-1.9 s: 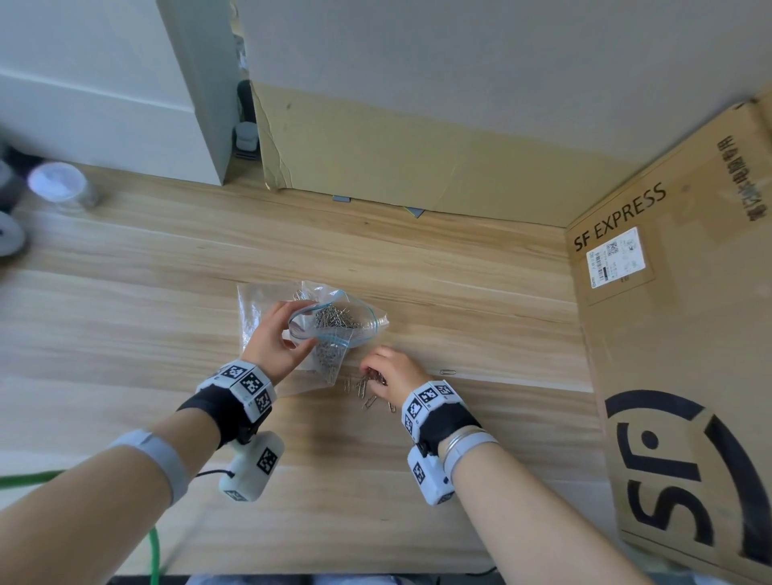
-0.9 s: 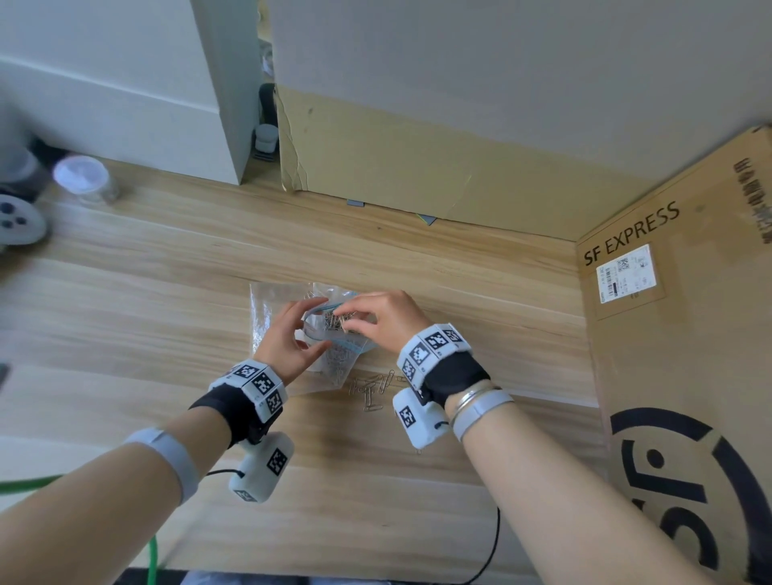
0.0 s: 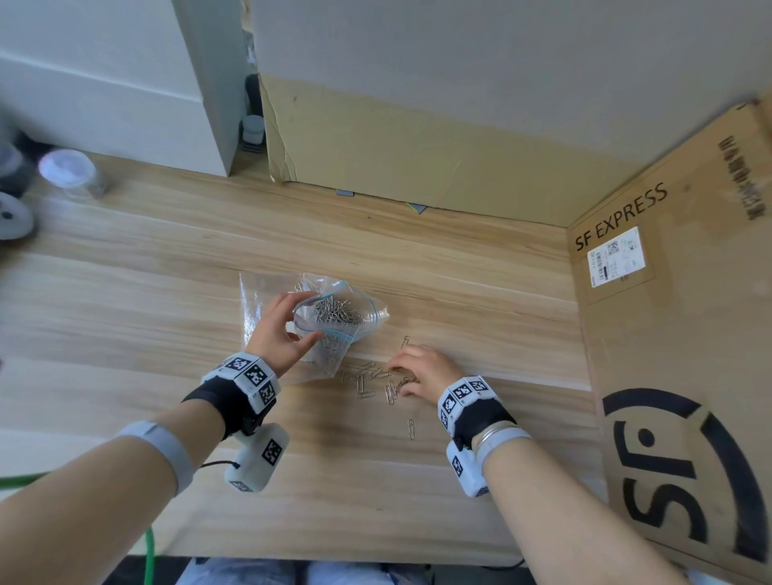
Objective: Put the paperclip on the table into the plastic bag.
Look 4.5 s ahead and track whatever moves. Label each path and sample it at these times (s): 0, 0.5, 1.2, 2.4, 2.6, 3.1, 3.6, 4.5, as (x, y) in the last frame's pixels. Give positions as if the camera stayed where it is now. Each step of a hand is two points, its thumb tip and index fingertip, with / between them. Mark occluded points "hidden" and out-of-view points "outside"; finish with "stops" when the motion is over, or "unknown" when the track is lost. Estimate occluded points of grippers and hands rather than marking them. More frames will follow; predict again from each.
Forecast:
bunch of metal paperclips: (382, 384) (383, 380) (383, 380) (383, 380) (383, 380) (382, 375) (375, 361) (406, 357)
right hand: (397, 393)/(386, 362) (403, 368)/(392, 363) (355, 302)/(356, 293) (436, 348)/(431, 376) (413, 371)/(414, 407) (401, 357)/(391, 381) (383, 351)/(367, 357) (398, 377)/(403, 346)

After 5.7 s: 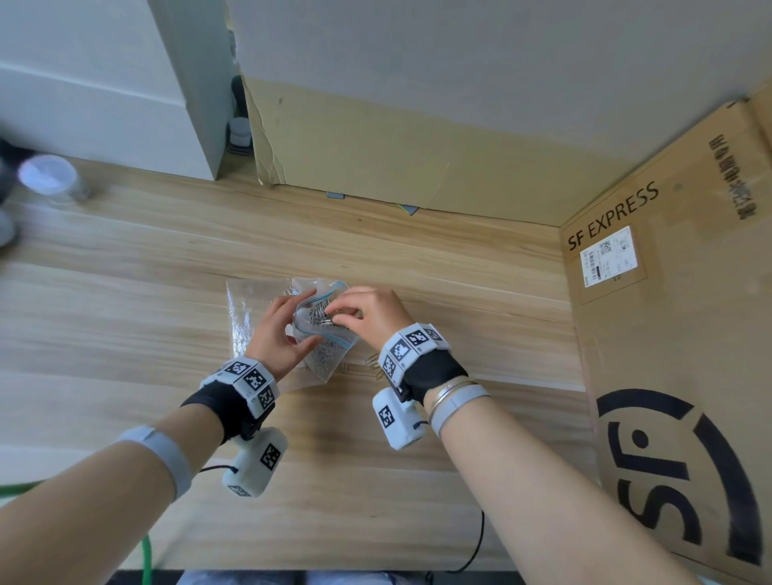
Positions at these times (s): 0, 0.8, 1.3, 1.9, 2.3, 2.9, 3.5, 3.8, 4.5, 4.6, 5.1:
right hand: (335, 317)/(328, 314) (404, 367)/(402, 361) (405, 366)/(400, 363) (405, 362)/(399, 363) (359, 307)/(349, 308) (430, 355)/(420, 335) (414, 404)/(412, 376) (415, 381)/(417, 375) (412, 374)/(409, 367) (409, 372)/(409, 366) (413, 358)/(412, 360)

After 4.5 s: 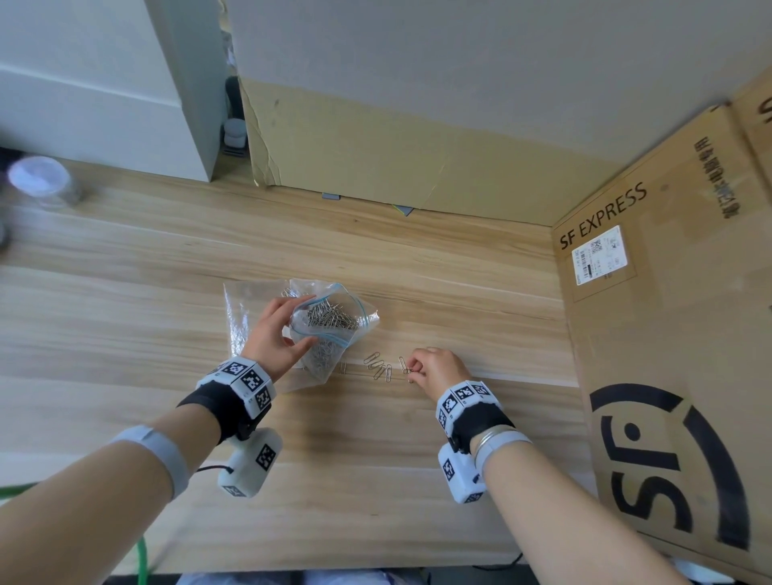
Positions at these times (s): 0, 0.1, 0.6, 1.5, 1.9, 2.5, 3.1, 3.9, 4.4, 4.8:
left hand: (314, 337)/(315, 295) (314, 337)/(316, 295) (314, 337)/(315, 296) (313, 335)/(314, 295) (315, 335)/(313, 295) (317, 334)/(316, 293) (302, 335)/(301, 303) stops
right hand: (410, 373)/(407, 366) (407, 371)/(407, 365) (411, 357)/(409, 359) (401, 361)/(396, 356) (405, 361)/(401, 354) (387, 338)/(381, 337) (371, 346)/(378, 349) (390, 390)/(378, 360) (390, 370)/(385, 369) (387, 373)/(380, 364)

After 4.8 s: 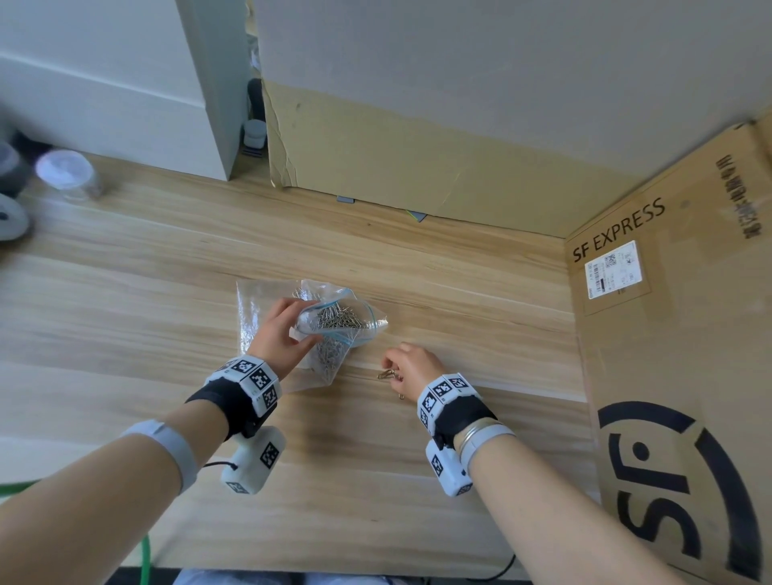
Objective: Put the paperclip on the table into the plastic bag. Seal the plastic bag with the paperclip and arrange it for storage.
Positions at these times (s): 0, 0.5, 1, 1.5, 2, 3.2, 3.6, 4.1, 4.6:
clear plastic zip bag: (316, 327) (317, 327) (316, 327) (320, 327) (321, 330) (321, 328) (317, 328) (318, 327) (351, 302)
bunch of metal paperclips: (390, 374) (387, 376) (397, 383) (408, 389) (399, 391) hidden hidden hidden hidden
left hand: (317, 336)/(316, 303) (319, 334)/(318, 302) (324, 337)/(323, 299) (326, 338)/(324, 300) (328, 340)/(325, 303) (328, 338)/(326, 302) (327, 339)/(324, 301) (326, 338)/(323, 300) (373, 318)/(344, 270)
right hand: (394, 379)/(387, 369) (400, 376)/(391, 377) (362, 312)/(353, 313) (417, 378)/(416, 373) (394, 386)/(407, 386) (400, 378)/(393, 375) (353, 311)/(354, 303) (389, 316)/(381, 327) (369, 273)/(374, 287)

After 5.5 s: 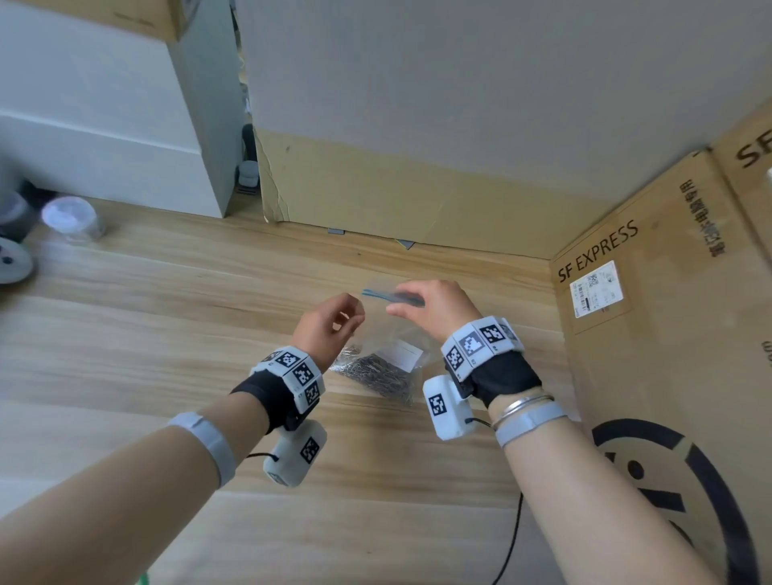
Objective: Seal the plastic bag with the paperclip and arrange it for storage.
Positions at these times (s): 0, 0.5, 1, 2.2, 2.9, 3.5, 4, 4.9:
left hand: (360, 318)/(362, 320) (362, 306)/(359, 306) (364, 304)/(361, 306) (379, 298)/(370, 308) (357, 283)/(347, 297) (354, 278)/(353, 290) (359, 329)/(360, 296) (345, 345)/(347, 318)
right hand: (390, 308)/(392, 288) (373, 302)/(370, 296) (374, 306)/(373, 300) (378, 303)/(386, 313) (442, 312)/(441, 315) (474, 318)/(454, 306) (432, 341)/(445, 327) (417, 370)/(423, 342)

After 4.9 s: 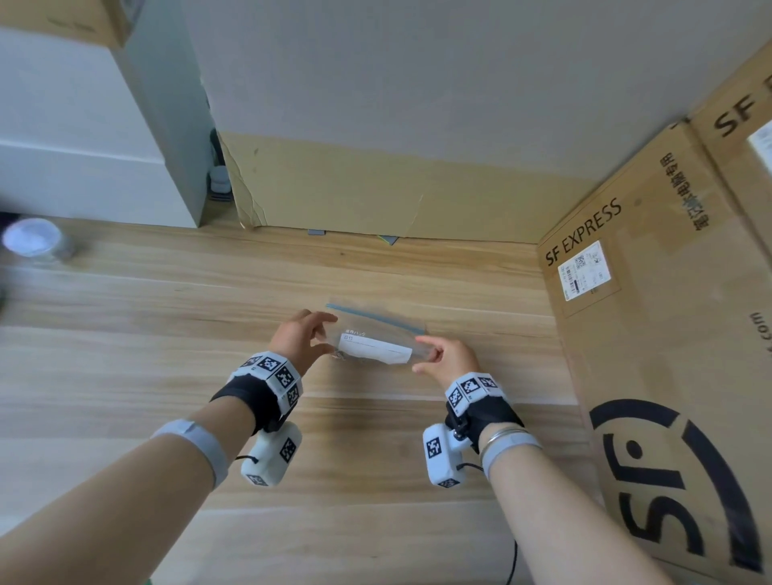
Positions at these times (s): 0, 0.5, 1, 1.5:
clear plastic zip bag: (378, 340) (392, 305) (394, 261) (393, 267)
left hand: (333, 349)/(333, 321) (347, 274)/(351, 281) (358, 235)/(361, 240) (359, 242)/(358, 234)
right hand: (409, 368)/(413, 339) (433, 295)/(427, 297) (430, 252)/(430, 263) (425, 254)/(438, 248)

